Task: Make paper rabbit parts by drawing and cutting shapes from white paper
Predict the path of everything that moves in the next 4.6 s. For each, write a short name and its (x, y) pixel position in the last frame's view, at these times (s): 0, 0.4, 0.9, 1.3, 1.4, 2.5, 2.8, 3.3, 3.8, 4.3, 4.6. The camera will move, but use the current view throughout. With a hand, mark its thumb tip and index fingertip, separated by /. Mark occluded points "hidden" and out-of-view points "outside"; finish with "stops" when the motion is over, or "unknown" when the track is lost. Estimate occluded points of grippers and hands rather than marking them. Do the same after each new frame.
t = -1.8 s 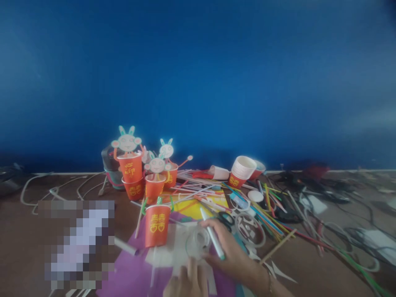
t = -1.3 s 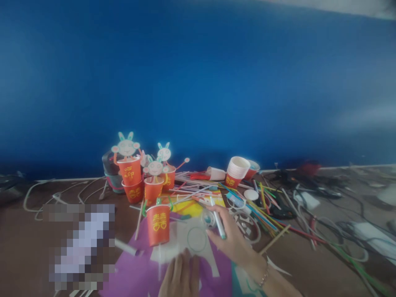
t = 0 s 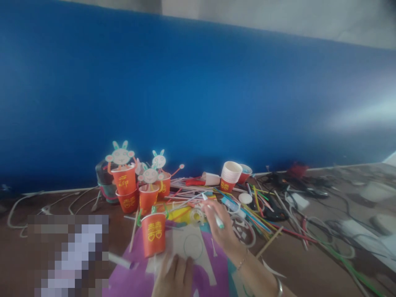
white marker with teal end: (213, 211) (207, 216) (211, 217) (211, 216) (213, 215) (218, 213) (187, 193) (184, 203) (183, 205) (180, 207) (179, 208)
small roll of clear tape: (197, 215) (197, 215) (197, 215) (197, 215) (197, 215) (197, 216) (197, 216) (196, 215) (201, 206) (196, 210) (192, 220)
left hand: (192, 272)/(191, 261) (179, 246)/(184, 239) (180, 223)/(182, 222) (181, 218)/(185, 218) (182, 217)/(185, 217) (197, 218)/(199, 223) (174, 206)/(174, 207) (174, 217)/(176, 217) (192, 217)/(194, 196) (196, 217)/(195, 197) (172, 237)/(184, 206)
right hand: (208, 208)/(203, 205) (203, 210)/(207, 217) (206, 206)/(208, 218) (208, 204)/(210, 218) (210, 203)/(211, 218) (216, 199)/(216, 212) (198, 217)/(198, 209) (197, 224)/(197, 207) (207, 201)/(199, 205) (205, 201)/(196, 206) (192, 228)/(187, 211)

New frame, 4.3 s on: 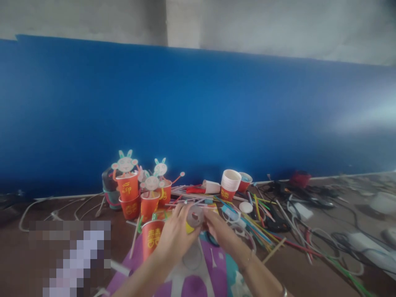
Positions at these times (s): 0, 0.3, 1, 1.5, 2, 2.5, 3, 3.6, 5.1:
white marker with teal end: (179, 213) (177, 214) (177, 214) (177, 214) (177, 214) (173, 206) hidden hidden (175, 231)
small roll of clear tape: (195, 217) (191, 227) (175, 263) stops
left hand: (195, 224)/(194, 205) (171, 244)/(183, 213) (164, 279)/(176, 254) (172, 278)/(175, 252) (170, 277)/(173, 251) (170, 280)/(174, 250) (170, 282)/(171, 250) (170, 280)/(171, 250) (168, 282)/(172, 245)
right hand: (203, 208)/(195, 213) (191, 235)/(186, 218) (182, 283)/(170, 244) (200, 231)/(190, 229) (189, 217)/(189, 226) (179, 227)/(174, 228) (186, 224)/(180, 224) (188, 223)/(180, 205) (182, 248)/(179, 251)

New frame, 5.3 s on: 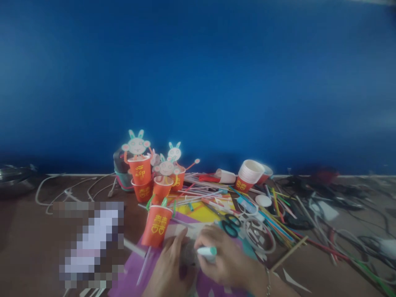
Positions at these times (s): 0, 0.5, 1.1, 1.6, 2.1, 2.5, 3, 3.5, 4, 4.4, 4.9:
white marker with teal end: (207, 252) (209, 265) (206, 268) (195, 244) (199, 234) (203, 250) (213, 233) (208, 238) (214, 248) (214, 248) (215, 245)
right hand: (203, 253)/(198, 254) (202, 266)/(197, 263) (200, 271)/(198, 263) (197, 255)/(194, 252) (199, 249)/(198, 254) (199, 255)/(195, 255) (210, 238)/(200, 233) (219, 257)/(201, 245) (221, 259)/(204, 243) (221, 259)/(204, 242) (217, 253)/(202, 240)

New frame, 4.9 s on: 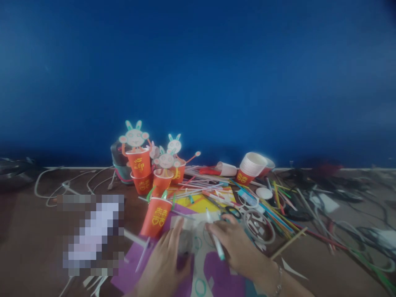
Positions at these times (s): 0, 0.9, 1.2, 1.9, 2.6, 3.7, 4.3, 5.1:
white marker with teal end: (215, 236) (201, 252) (205, 248) (202, 257) (197, 258) (191, 224) (185, 250) (195, 230)
right hand: (217, 243)/(203, 231) (197, 252)/(192, 250) (201, 249)/(196, 247) (197, 259)/(190, 251) (188, 260)/(186, 250) (190, 235)/(191, 235) (182, 252)/(179, 244) (196, 259)/(183, 236)

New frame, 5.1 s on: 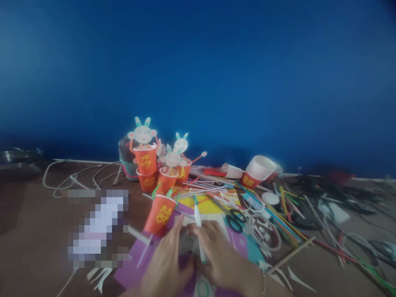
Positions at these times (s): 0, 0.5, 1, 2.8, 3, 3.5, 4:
white marker with teal end: (200, 231) (217, 207) (224, 214) (233, 211) (230, 210) (234, 212) (245, 215)
small roll of clear tape: (189, 243) (207, 211) (209, 209) hidden hidden hidden hidden
teal marker cap: (196, 200) (196, 200) (196, 200) (210, 208) (209, 209) (208, 212) hidden
left hand: (183, 256)/(183, 219) (182, 254)/(198, 241) (182, 250)/(197, 234) (206, 210)/(207, 211) (202, 209)/(205, 211) (203, 217)/(209, 211) (215, 221)/(222, 217)
right hand: (199, 260)/(187, 237) (214, 220)/(207, 205) (218, 216)/(210, 206) (233, 210)/(225, 214) (230, 209)/(222, 214) (224, 211)/(217, 213) (233, 212)/(222, 214)

